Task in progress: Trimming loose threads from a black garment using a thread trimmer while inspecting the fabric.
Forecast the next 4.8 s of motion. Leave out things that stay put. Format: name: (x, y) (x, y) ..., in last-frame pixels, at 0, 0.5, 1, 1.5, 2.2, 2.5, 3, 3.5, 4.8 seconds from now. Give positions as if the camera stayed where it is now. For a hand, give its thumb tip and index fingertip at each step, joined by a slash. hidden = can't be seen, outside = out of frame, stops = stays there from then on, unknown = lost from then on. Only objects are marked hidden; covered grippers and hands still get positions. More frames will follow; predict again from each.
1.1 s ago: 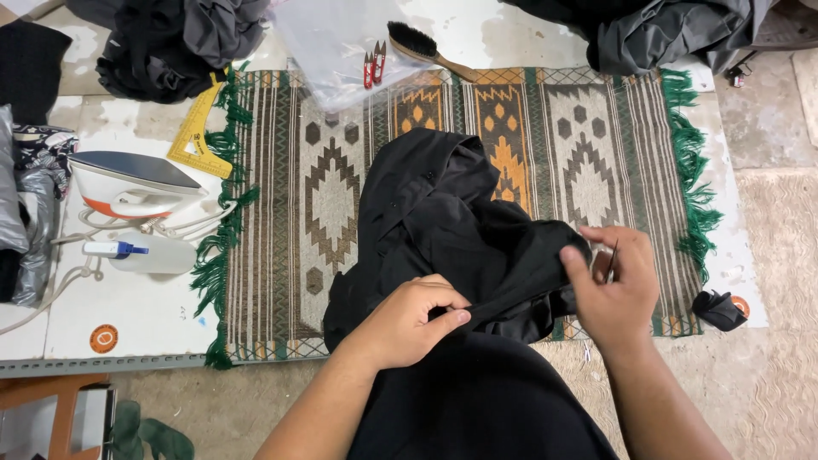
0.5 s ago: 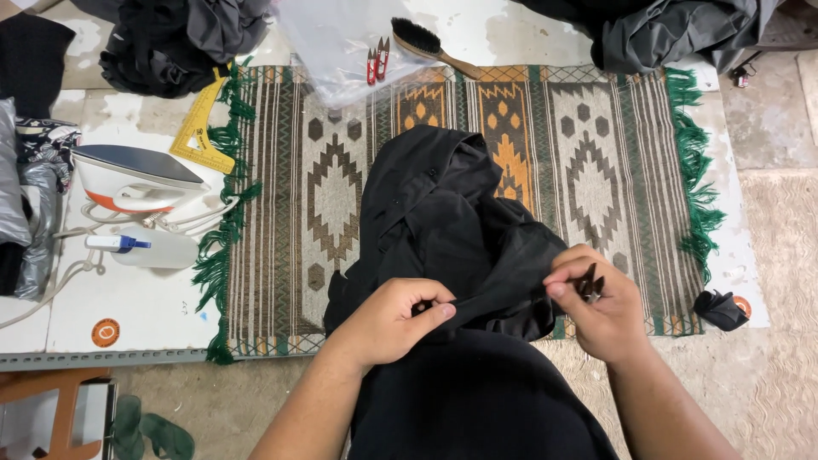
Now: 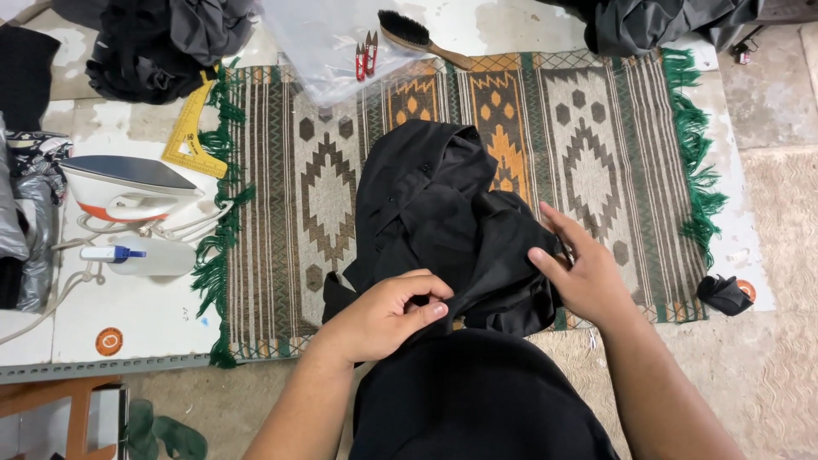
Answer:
black garment: (441, 236) (441, 241) (438, 241) (445, 238) (439, 229) (429, 228) (421, 226) (436, 236) (447, 236)
thread trimmer with dark blades: (564, 249) (615, 237) (639, 233) (644, 218) (501, 290) (590, 239) (574, 213) (544, 278) (475, 263)
left hand: (443, 304)/(453, 307) (394, 297)/(391, 309) (393, 304)/(394, 299) (389, 299)/(391, 282) (418, 294)/(416, 224) (332, 244)/(330, 201) (304, 218)/(289, 196) (423, 291)/(414, 315) (427, 329)/(446, 313)
right hand: (536, 249)/(547, 202) (579, 243)/(589, 236) (604, 227)/(607, 228) (615, 206)/(617, 198) (461, 306)/(463, 298) (547, 230)/(580, 209) (550, 202)/(555, 205) (540, 289)/(538, 286) (469, 280)/(455, 242)

